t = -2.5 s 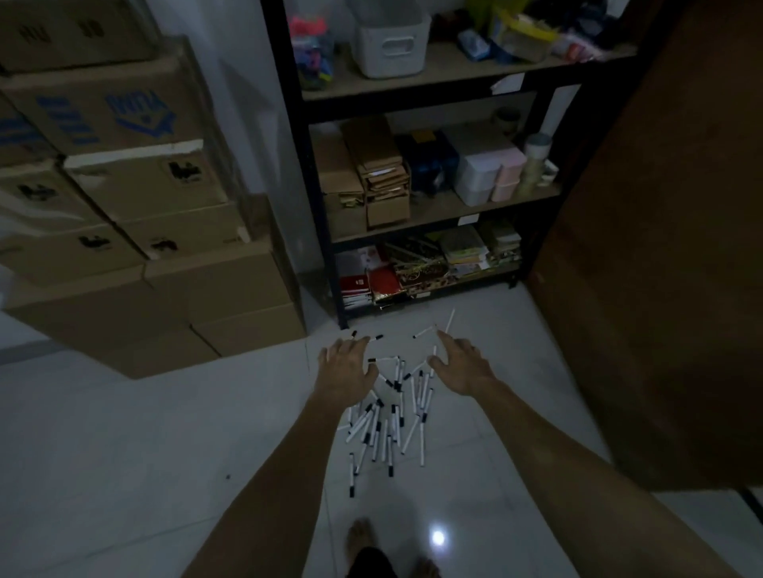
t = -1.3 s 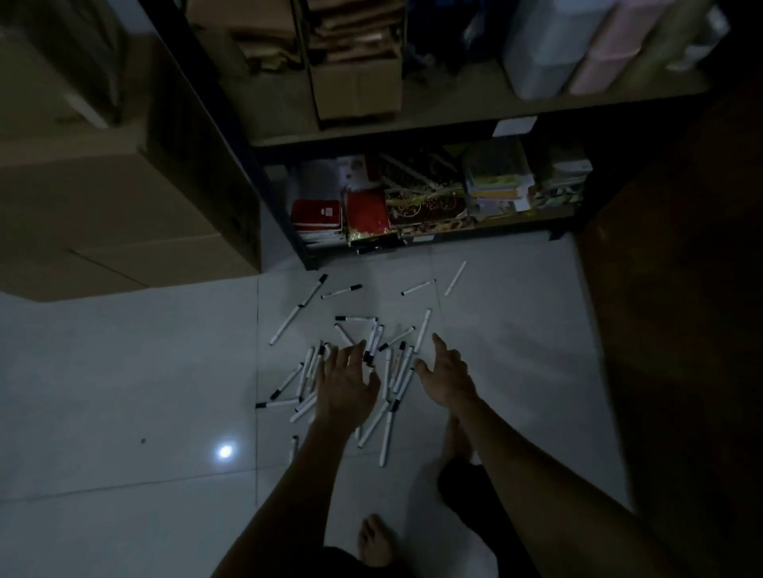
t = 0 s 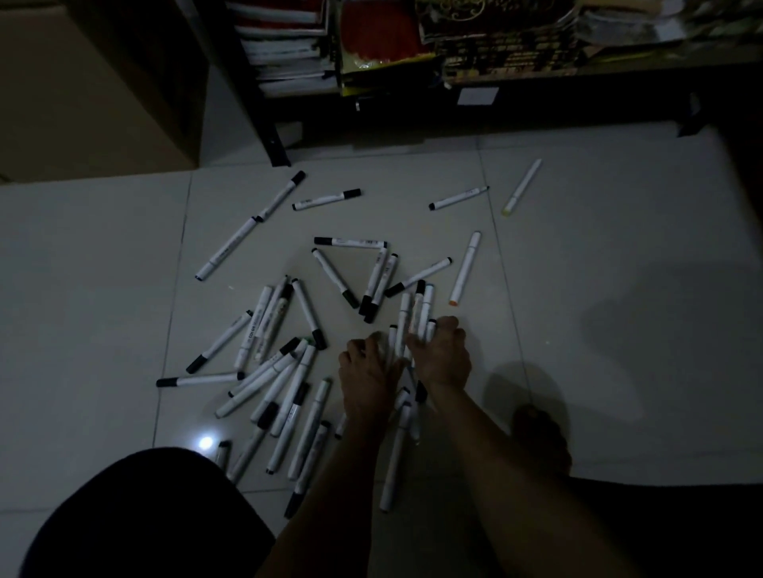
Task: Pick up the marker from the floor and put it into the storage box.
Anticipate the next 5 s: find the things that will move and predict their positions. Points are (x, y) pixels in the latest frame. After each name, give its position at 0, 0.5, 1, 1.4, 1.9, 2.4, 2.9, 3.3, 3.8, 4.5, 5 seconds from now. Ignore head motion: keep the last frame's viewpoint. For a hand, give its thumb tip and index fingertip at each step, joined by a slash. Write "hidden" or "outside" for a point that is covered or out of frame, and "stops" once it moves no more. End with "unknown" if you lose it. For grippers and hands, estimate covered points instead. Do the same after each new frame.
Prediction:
bunch of white markers: (395, 346) (391, 338) (399, 326) (404, 330) (394, 298) hidden hidden hidden hidden hidden hidden
bunch of white markers: (422, 328) (418, 325) (426, 331) (432, 329) (443, 303) outside hidden hidden hidden hidden hidden
left hand: (401, 358)/(376, 336) (392, 350)/(387, 352) (404, 337)/(393, 340) (408, 338)/(397, 340) (402, 294)/(404, 308) outside unknown
right hand: (407, 335)/(436, 326) (410, 331)/(426, 322) (415, 319)/(415, 318) (422, 315)/(416, 320) (431, 284)/(425, 298) outside unknown

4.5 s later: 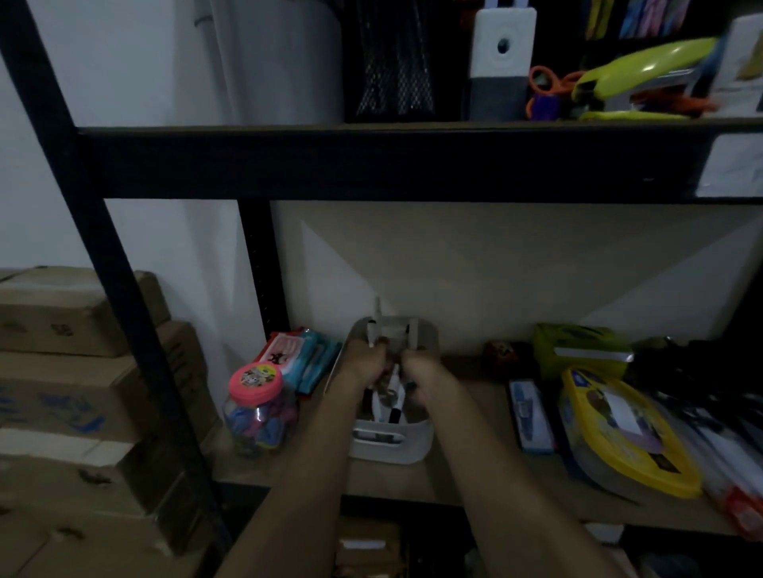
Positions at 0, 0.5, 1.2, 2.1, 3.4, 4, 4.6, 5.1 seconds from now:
bunch of white markers: (377, 372) (375, 400) hidden hidden hidden hidden hidden hidden
bunch of white markers: (404, 375) (395, 395) hidden hidden hidden hidden hidden hidden
left hand: (384, 340)/(386, 348) (377, 362)/(380, 376) (358, 386)/(365, 373) outside outside outside outside outside
right hand: (392, 355)/(383, 357) (395, 353)/(382, 371) (404, 360)/(393, 352) outside outside outside outside outside

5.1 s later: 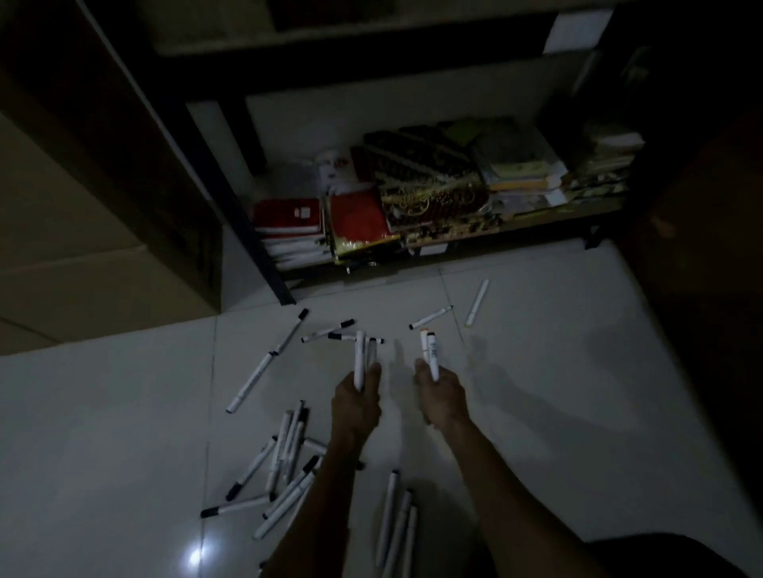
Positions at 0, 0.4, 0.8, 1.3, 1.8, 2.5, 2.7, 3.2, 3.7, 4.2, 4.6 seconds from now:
bunch of white markers: (362, 365) (281, 73) hidden hidden hidden hidden hidden hidden hidden hidden hidden
pair of white markers: (430, 358) (495, 89) hidden hidden hidden hidden hidden hidden hidden hidden hidden
left hand: (377, 366)/(376, 390) (346, 83)/(327, 140) unknown
right hand: (416, 358)/(412, 382) (468, 80)/(479, 128) unknown

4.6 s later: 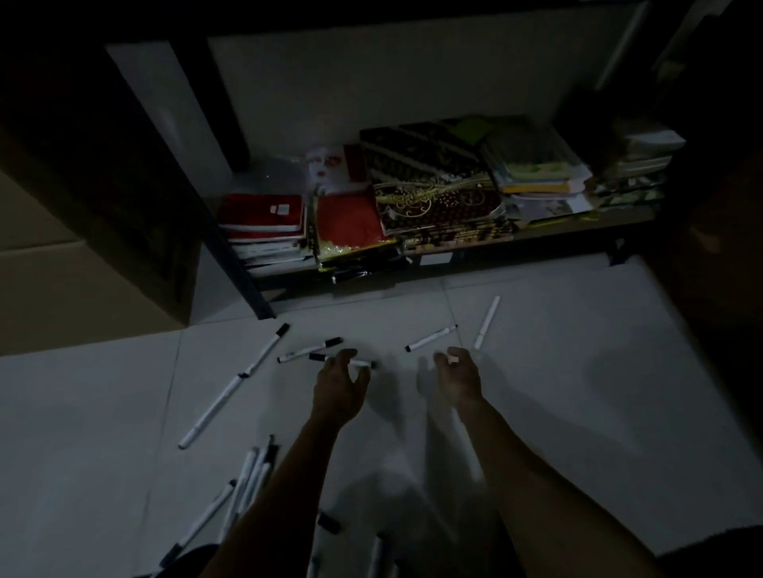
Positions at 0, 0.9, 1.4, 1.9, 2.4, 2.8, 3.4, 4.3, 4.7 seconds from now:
pair of black-capped white markers: (327, 355) (341, 357) (336, 369) (319, 367) (326, 373) (280, 302) hidden hidden hidden
pair of white markers: (460, 330) (436, 325) (394, 320) (369, 343) (361, 357) (360, 257) hidden hidden hidden
left hand: (368, 368)/(353, 352) (349, 374)/(328, 341) (333, 377)/(323, 372) (320, 379)/(316, 377) (334, 370)/(325, 373) (300, 309)/(309, 348) unknown
right hand: (436, 354)/(445, 352) (419, 334)/(446, 335) (391, 340)/(407, 324) (372, 358)/(387, 352) (363, 364)/(365, 373) (359, 320)/(361, 341) unknown

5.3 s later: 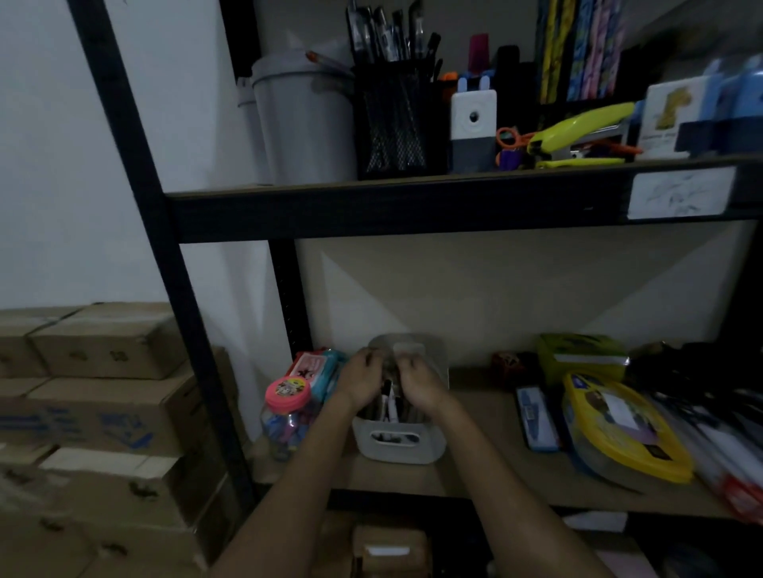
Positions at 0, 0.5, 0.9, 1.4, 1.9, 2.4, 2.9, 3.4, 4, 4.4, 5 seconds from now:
left hand: (377, 355)/(382, 359) (330, 435)/(349, 432) outside outside outside outside outside outside outside outside outside
right hand: (400, 352)/(391, 367) (363, 410)/(354, 426) outside outside outside outside outside outside outside outside outside

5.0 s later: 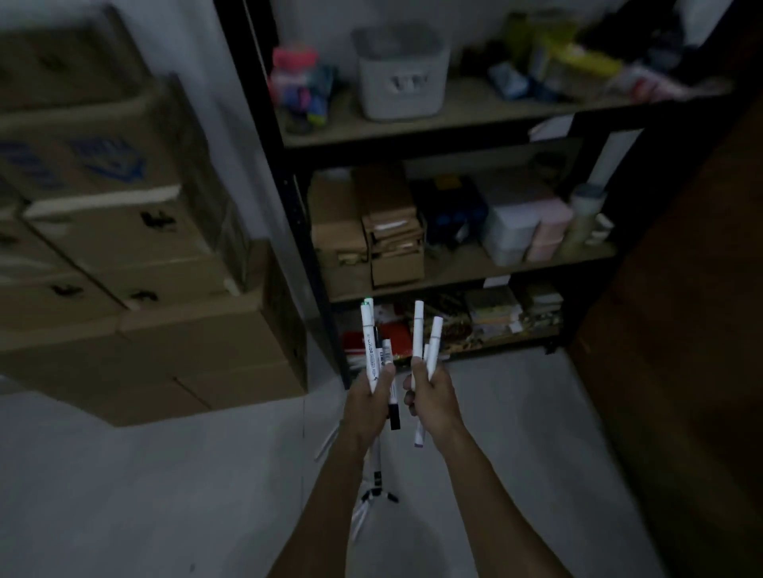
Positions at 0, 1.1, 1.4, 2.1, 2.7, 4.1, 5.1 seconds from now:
bunch of white markers: (378, 367) outside outside (389, 21) (394, 45) hidden hidden
bunch of white markers: (424, 361) outside outside (413, 21) (411, 42) hidden hidden
left hand: (390, 366)/(397, 383) outside outside (396, 2)/(382, 16) outside/(382, 11) (317, 465)/(312, 449) (330, 500)/(323, 489)
right hand: (416, 357)/(409, 364) outside outside (399, 19)/(390, 44) outside/(402, 17) (367, 434)/(378, 418) (353, 502)/(375, 502)

